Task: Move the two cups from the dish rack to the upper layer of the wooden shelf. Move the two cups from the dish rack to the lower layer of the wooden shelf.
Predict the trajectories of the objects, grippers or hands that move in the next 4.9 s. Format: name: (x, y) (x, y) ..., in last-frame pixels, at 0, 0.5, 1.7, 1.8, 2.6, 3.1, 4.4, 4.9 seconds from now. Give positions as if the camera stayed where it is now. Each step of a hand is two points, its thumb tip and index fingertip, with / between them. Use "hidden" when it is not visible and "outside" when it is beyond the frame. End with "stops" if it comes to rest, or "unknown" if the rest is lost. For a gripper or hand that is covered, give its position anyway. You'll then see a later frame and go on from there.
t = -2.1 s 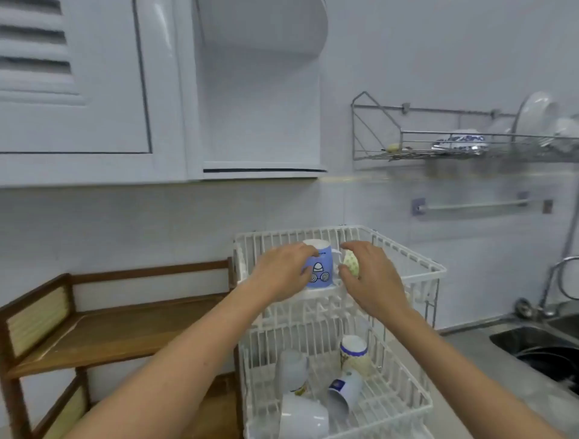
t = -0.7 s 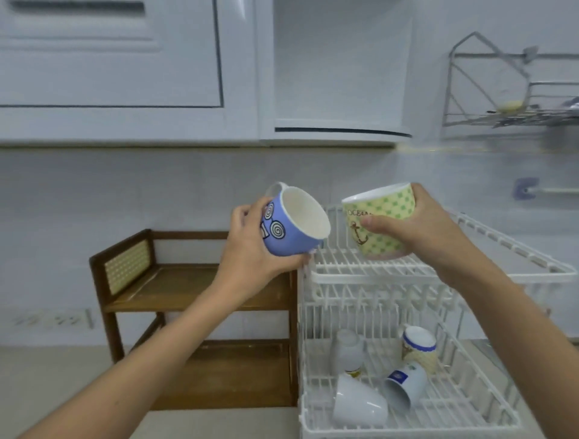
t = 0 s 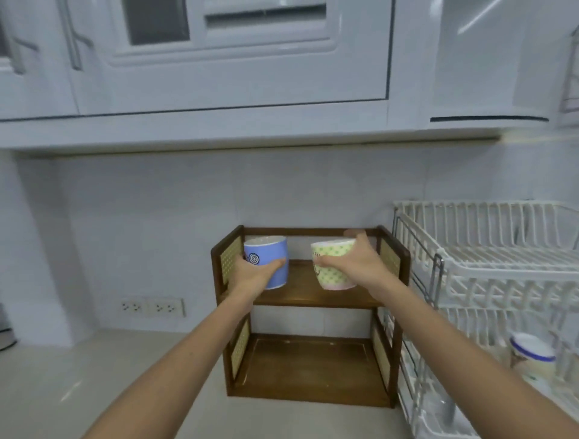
green patterned anchor mug: (334, 264) (311, 264) stops
white mug with yellow logo: (480, 406) (480, 406) (480, 406) (480, 406) (474, 412) (481, 401) (274, 365) (269, 352)
small white mug with blue-red logo: (523, 394) (523, 394) (523, 394) (523, 394) (523, 394) (517, 400) (329, 383) (309, 356)
left hand: (284, 259)/(256, 256) (280, 261)/(250, 256) (292, 298)/(278, 276) (318, 327)/(313, 303) (447, 424)/(460, 373) (481, 426)/(469, 368) (290, 363)/(276, 331) (281, 348)/(266, 324)
right hand: (314, 261)/(342, 235) (294, 266)/(318, 239) (332, 307)/(347, 273) (360, 337)/(367, 303) (550, 403)/(517, 367) (542, 423)/(504, 385) (315, 391)/(330, 360) (297, 360)/(313, 336)

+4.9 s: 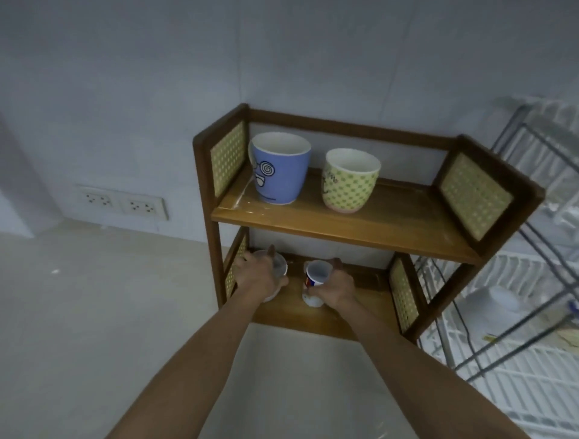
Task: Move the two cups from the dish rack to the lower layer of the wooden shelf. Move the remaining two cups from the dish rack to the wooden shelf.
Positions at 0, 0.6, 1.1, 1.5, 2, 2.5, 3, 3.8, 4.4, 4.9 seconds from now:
white mug with yellow logo: (489, 314) (489, 314) (489, 314) (489, 314) (489, 314) (514, 310) outside (343, 328) (359, 307) (361, 291)
beige Eiffel Tower mug: (565, 324) (565, 324) (565, 324) (565, 324) (565, 324) outside outside (443, 271) (422, 194) (423, 194)
left hand: (287, 276)/(269, 244) (287, 284)/(272, 248) (483, 438)/(511, 432) (517, 384)/(551, 372) (468, 318)/(515, 322) (502, 319)/(522, 298) outside (368, 350)/(323, 295) (380, 327)/(344, 281) (384, 308)/(346, 268)
right hand: (304, 290)/(325, 263) (306, 290)/(324, 266) (528, 416)/(521, 404) outside outside/(557, 306) outside outside (421, 277)/(474, 242) (399, 186)/(450, 175) (401, 341)/(417, 320)

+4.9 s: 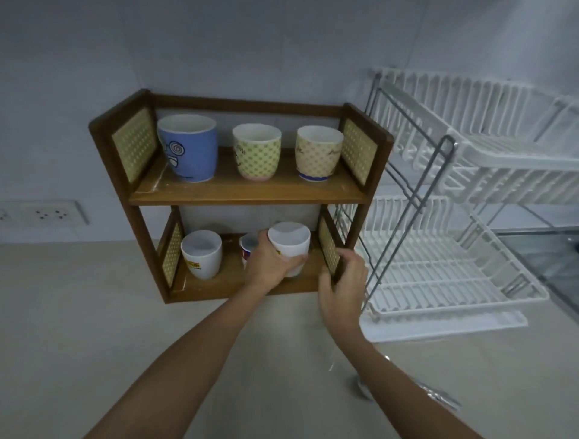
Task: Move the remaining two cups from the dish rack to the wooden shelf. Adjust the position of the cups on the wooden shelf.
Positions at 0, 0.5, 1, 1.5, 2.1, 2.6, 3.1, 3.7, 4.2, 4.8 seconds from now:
blue cartoon-face mug: (189, 148) (189, 148) (189, 148) (189, 148) (189, 148) (192, 149) (191, 149) (188, 147) (181, 139) (181, 139)
white mug with yellow logo: (289, 247) (304, 248) (301, 249) stops
left hand: (308, 255)/(274, 231) (321, 258)/(289, 237) (314, 262)/(288, 239) (298, 269)/(286, 239) (228, 150)/(240, 134) (207, 146)/(212, 108) (222, 133)/(201, 107) (205, 140)/(199, 105) (286, 151)/(273, 120) (280, 152)/(270, 119)
right hand: (321, 276)/(331, 256) (291, 340)/(318, 310) (291, 341)/(318, 310) (292, 341)/(319, 311) (270, 184)/(269, 175) (230, 140)/(265, 128) (248, 147)/(248, 116) (258, 153)/(249, 118) (310, 149)/(305, 126) (309, 154)/(307, 125)

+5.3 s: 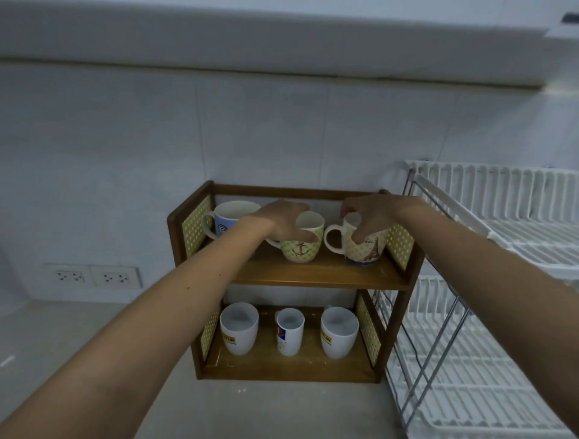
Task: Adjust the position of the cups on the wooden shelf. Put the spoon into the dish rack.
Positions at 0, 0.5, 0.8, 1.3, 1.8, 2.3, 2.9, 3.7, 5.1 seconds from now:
left hand: (318, 236)/(309, 204) (231, 331)/(259, 317) (251, 318)/(252, 291) (243, 335)/(246, 300) (252, 323)/(243, 298) (241, 334)/(255, 302) (256, 329)/(267, 302) (286, 339)/(298, 314) outside
right hand: (354, 242)/(342, 215) (298, 343)/(304, 344) (272, 324)/(285, 301) (291, 338)/(279, 313) (292, 337)/(279, 310) (287, 332)/(281, 308) (286, 324)/(291, 302) (337, 341)/(315, 312) outside

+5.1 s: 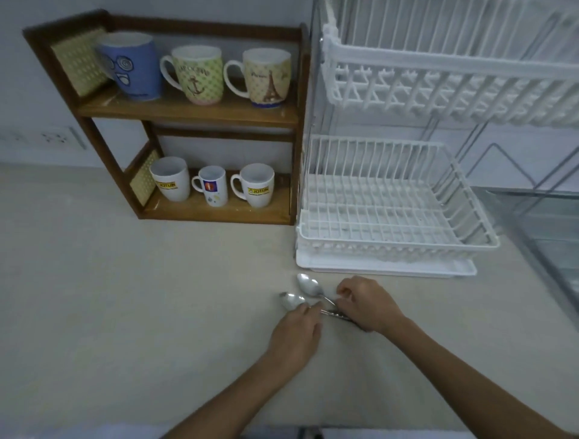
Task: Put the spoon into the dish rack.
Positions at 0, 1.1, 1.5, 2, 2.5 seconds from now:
metal spoon: (329, 300) (325, 293) (356, 216) (363, 207) (357, 209)
metal spoon: (317, 310) (288, 332) (324, 263) (343, 205) (345, 211)
left hand: (317, 320)/(323, 299) (291, 328)/(273, 312) (331, 260)/(333, 264) (345, 207)/(347, 207) (345, 212)/(345, 212)
right hand: (338, 300)/(338, 296) (326, 298)/(330, 297) (355, 217)/(359, 218) (365, 205)/(366, 202) (360, 205)/(359, 204)

